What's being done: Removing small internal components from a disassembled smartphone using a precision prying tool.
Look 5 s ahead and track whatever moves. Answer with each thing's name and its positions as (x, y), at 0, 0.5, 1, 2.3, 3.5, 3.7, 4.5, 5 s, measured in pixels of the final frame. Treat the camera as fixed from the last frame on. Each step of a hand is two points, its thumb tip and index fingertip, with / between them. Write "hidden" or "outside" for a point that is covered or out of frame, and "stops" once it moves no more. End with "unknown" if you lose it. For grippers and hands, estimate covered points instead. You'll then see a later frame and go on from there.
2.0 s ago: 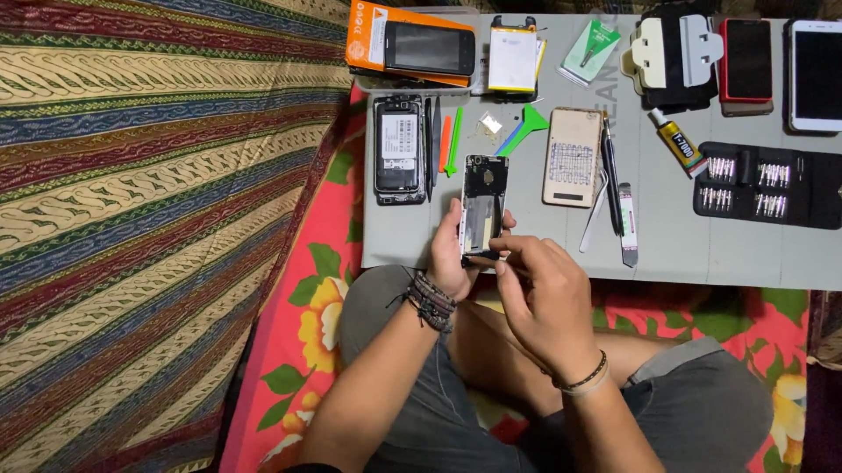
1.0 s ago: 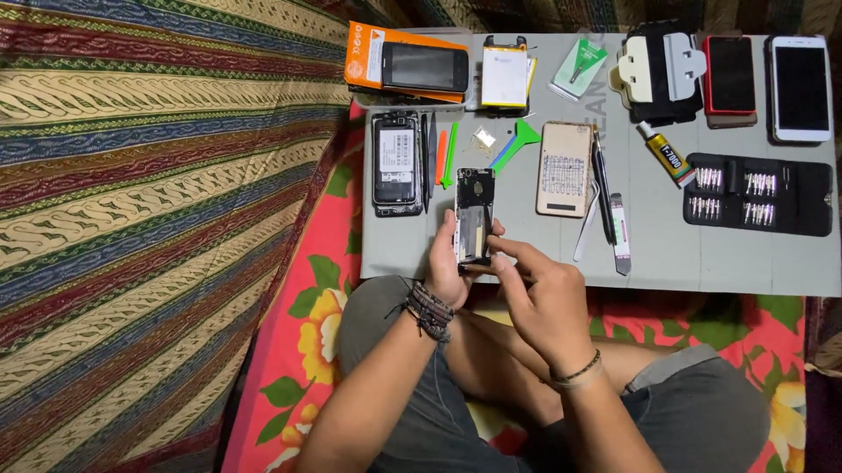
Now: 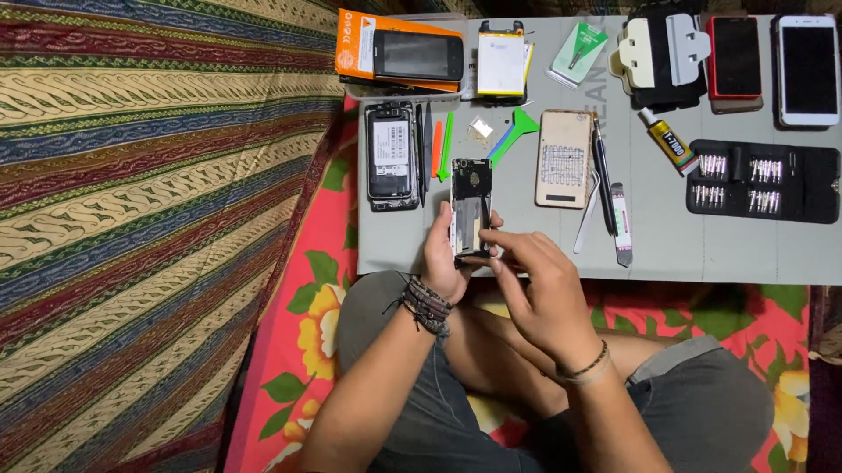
opened black smartphone chassis: (471, 213) (469, 211) (467, 212) (472, 212) (497, 227) (499, 226) (564, 187) (540, 153)
copper precision screwdriver: (501, 263) (502, 262) (505, 266) (510, 267) (575, 247) (572, 248) (610, 256) (629, 266)
left hand: (436, 201)/(485, 208) (435, 201)/(483, 208) (434, 201)/(480, 208) (437, 200)/(487, 207) (476, 234)/(519, 212) (479, 232)/(518, 211) (565, 173)/(563, 201) (537, 129)/(557, 152)
right hand: (495, 260)/(479, 239) (503, 259)/(486, 245) (507, 260)/(491, 249) (512, 271)/(512, 259) (579, 246)/(586, 246) (577, 248)/(584, 246) (630, 265)/(622, 255) (652, 278)/(641, 265)

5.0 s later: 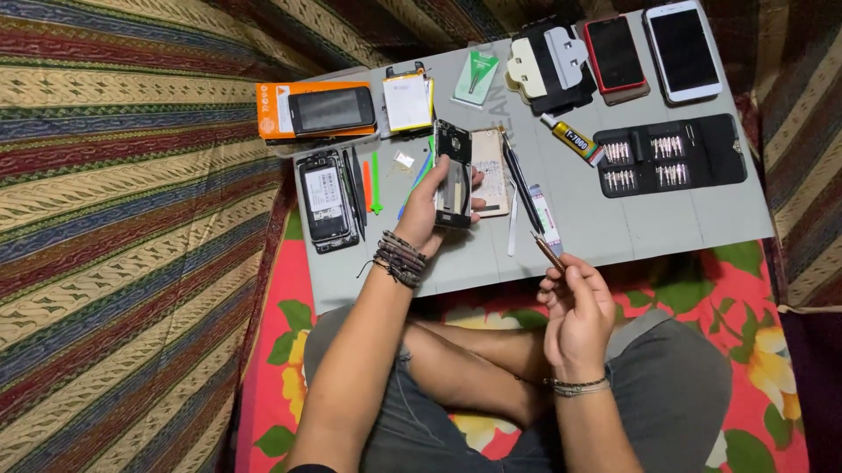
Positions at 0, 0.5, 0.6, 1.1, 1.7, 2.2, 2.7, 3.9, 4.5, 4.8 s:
opened black smartphone chassis: (453, 175) (458, 170) (454, 169) (395, 226) (384, 233) (391, 236) (395, 232) (399, 238) (394, 237) (389, 235)
copper precision screwdriver: (555, 261) (554, 264) (554, 265) (490, 276) (453, 291) (448, 286) (449, 271) (457, 269) (452, 269) (449, 264)
left hand: (441, 155)/(470, 170) (447, 148)/(477, 167) (441, 148)/(473, 165) (353, 213)/(415, 197) (344, 225)/(406, 208) (354, 232)/(411, 207) (360, 231)/(411, 206) (362, 232)/(414, 211) (355, 231)/(410, 211) (351, 231)/(404, 208)
right hand: (576, 268)/(566, 258) (572, 272)/(563, 262) (573, 271)/(564, 261) (487, 284)/(491, 267) (456, 298)/(448, 283) (451, 279)/(442, 280) (451, 262)/(432, 253) (445, 271)/(442, 238) (444, 270)/(442, 253) (444, 267)/(442, 252)

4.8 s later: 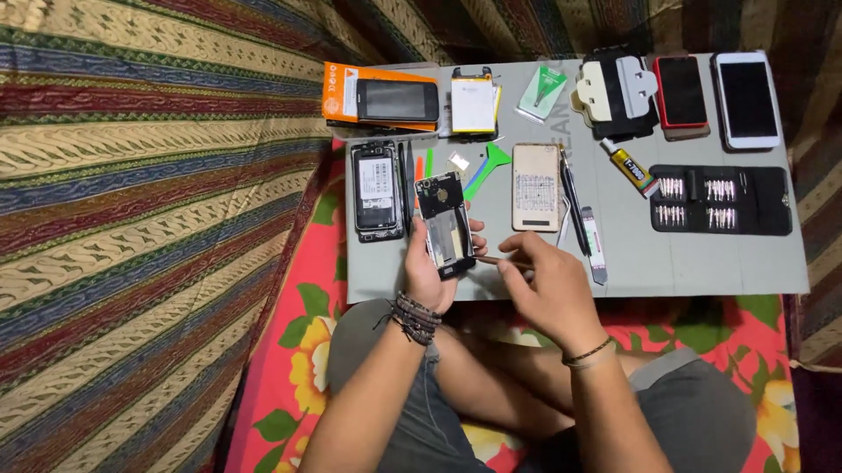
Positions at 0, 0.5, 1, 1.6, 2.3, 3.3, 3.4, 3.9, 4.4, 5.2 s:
opened black smartphone chassis: (446, 226) (442, 223) (441, 222) (458, 228) (476, 237) (521, 192) (524, 193) (445, 228) stops
copper precision screwdriver: (509, 263) (513, 262) (517, 267) (553, 257) (548, 258) (606, 273) (608, 274) (579, 281) (503, 297) (488, 303)
left hand: (411, 216)/(462, 202) (405, 215)/(460, 200) (401, 215)/(460, 199) (431, 220)/(484, 209) (459, 235)/(500, 222) (503, 162)/(536, 187) (503, 160)/(540, 188) (413, 213)/(467, 206) (406, 219)/(455, 208) (409, 225)/(458, 214)
right hand: (505, 265)/(503, 251) (507, 266)/(504, 244) (521, 264)/(519, 256) (562, 253)/(563, 248) (558, 253)/(559, 250) (619, 270)/(620, 267) (619, 270)/(620, 268) (579, 285)/(585, 275) (500, 305)/(498, 290) (486, 307)/(481, 299)

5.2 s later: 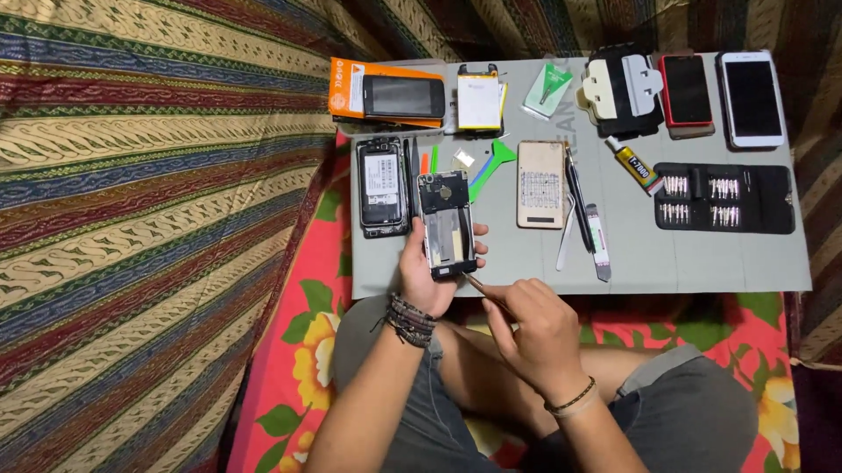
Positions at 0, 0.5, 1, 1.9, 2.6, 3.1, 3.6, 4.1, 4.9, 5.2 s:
copper precision screwdriver: (495, 298) (497, 292) (494, 286) (496, 289) (494, 282) (496, 281) stops
right hand: (492, 302)/(487, 294) (495, 284)/(484, 288) (483, 283)/(476, 274) (494, 284)/(484, 286) (488, 274)/(476, 268) (496, 277)/(486, 263) (495, 277)/(489, 272) (490, 282)/(491, 268) (501, 267)/(496, 262) (488, 277)/(491, 272)

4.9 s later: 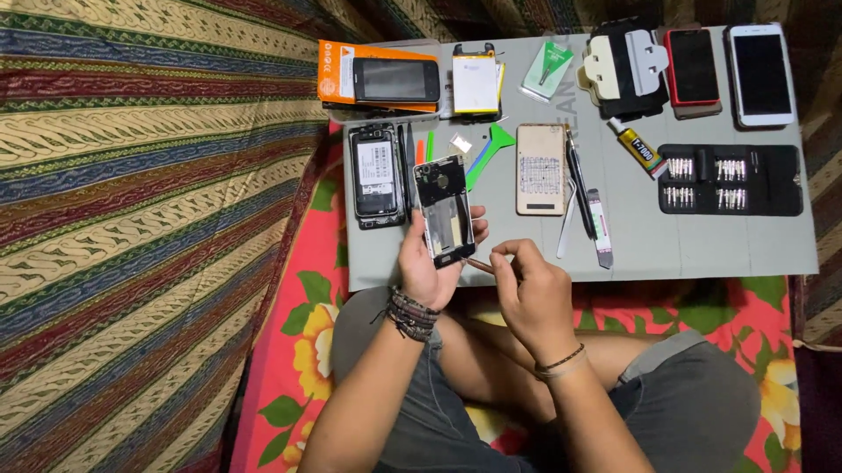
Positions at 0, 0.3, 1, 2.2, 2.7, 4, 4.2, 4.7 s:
opened black smartphone chassis: (445, 212) (438, 211) (438, 209) (484, 225) (538, 178) (456, 200) stops
copper precision screwdriver: (500, 272) (500, 273) (511, 272) (553, 252) (600, 257) (486, 287) stops
left hand: (410, 209)/(456, 196) (403, 210)/(451, 196) (401, 204)/(449, 191) (445, 211)/(499, 206) (516, 168)/(539, 179) (421, 197)/(473, 183) (422, 197)/(475, 186) (423, 197)/(472, 180)
right hand: (501, 258)/(496, 253) (487, 268)/(490, 263) (516, 266)/(515, 261) (561, 245)/(562, 244) (616, 253)/(616, 251) (484, 295)/(477, 283) stops

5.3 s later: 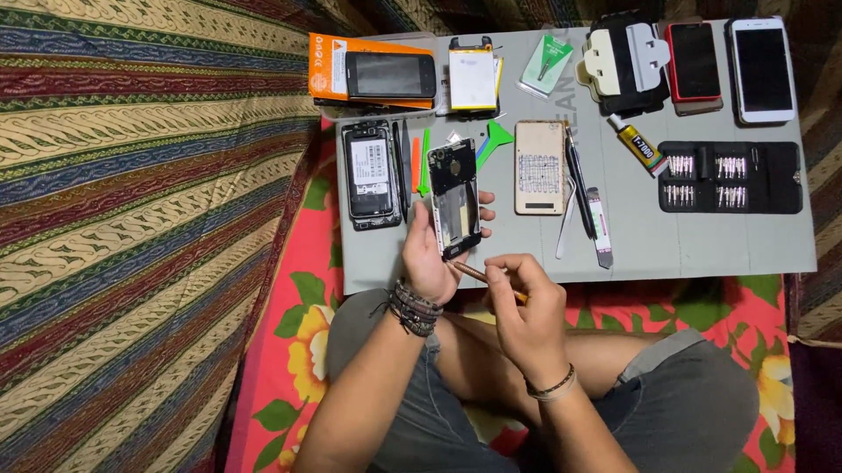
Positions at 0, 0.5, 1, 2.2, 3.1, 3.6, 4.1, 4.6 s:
right hand: (493, 269)/(484, 267) (491, 271)/(481, 256) (491, 275)/(496, 245) (484, 276)/(488, 272) (491, 270)/(490, 257) (490, 280)/(489, 270) stops

